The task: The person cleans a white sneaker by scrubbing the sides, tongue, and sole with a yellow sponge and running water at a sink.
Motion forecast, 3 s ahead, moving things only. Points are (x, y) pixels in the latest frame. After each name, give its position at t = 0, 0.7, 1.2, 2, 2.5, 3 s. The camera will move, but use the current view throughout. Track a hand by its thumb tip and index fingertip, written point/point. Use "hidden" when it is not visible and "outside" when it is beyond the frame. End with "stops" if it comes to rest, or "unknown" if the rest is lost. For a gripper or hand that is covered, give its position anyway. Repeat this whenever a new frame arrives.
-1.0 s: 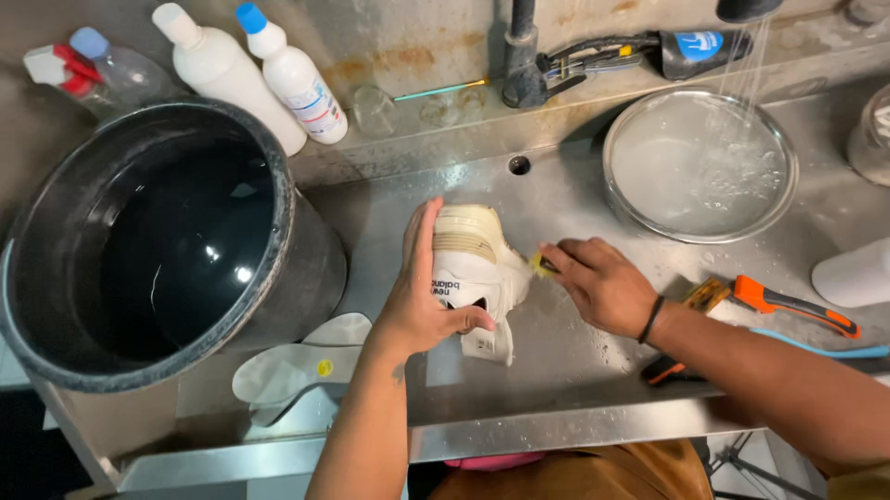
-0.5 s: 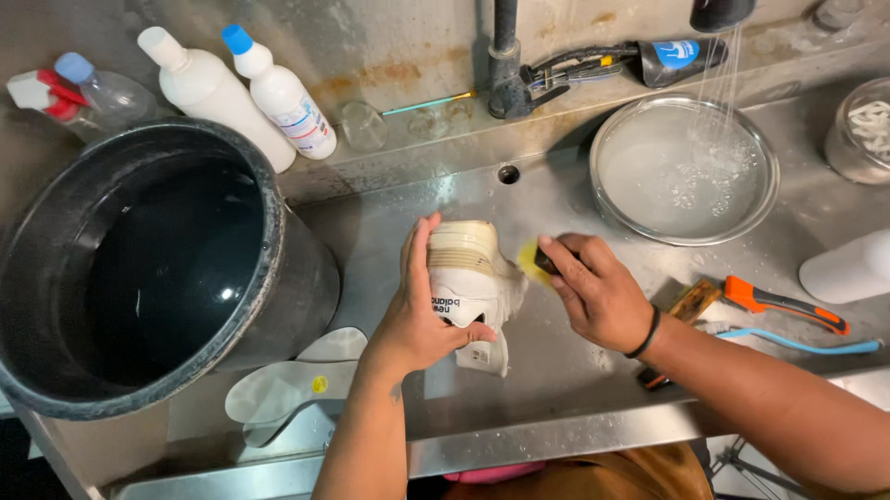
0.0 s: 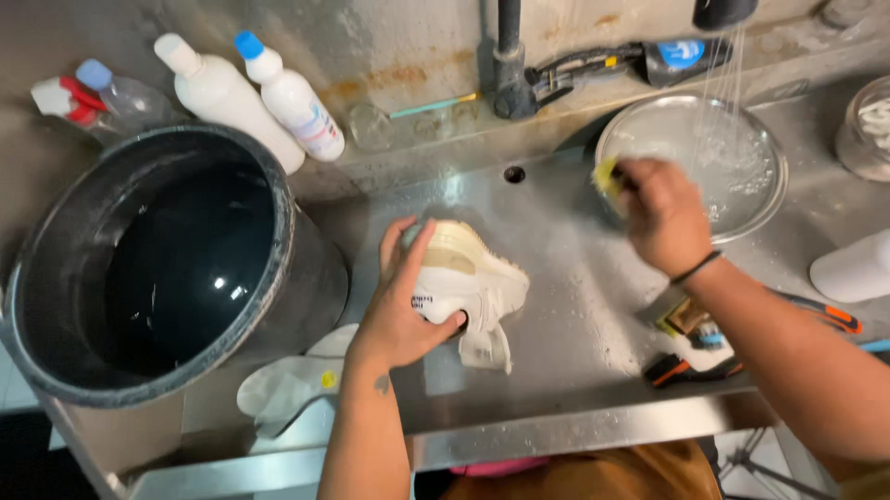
yellow-bristled scrub brush with dark handle: (610, 178) (517, 225) (519, 269) (524, 313) (530, 299) (653, 181)
left hand: (466, 306)/(431, 212) (418, 249)/(421, 213) (451, 259)/(446, 228) (425, 255)/(432, 246) (414, 253)/(424, 243) (424, 243)/(428, 246)
right hand: (620, 185)/(619, 151) (521, 249)/(512, 193) (520, 288)/(509, 263) (529, 325)/(494, 287) (535, 303)/(515, 269) (645, 169)/(650, 172)

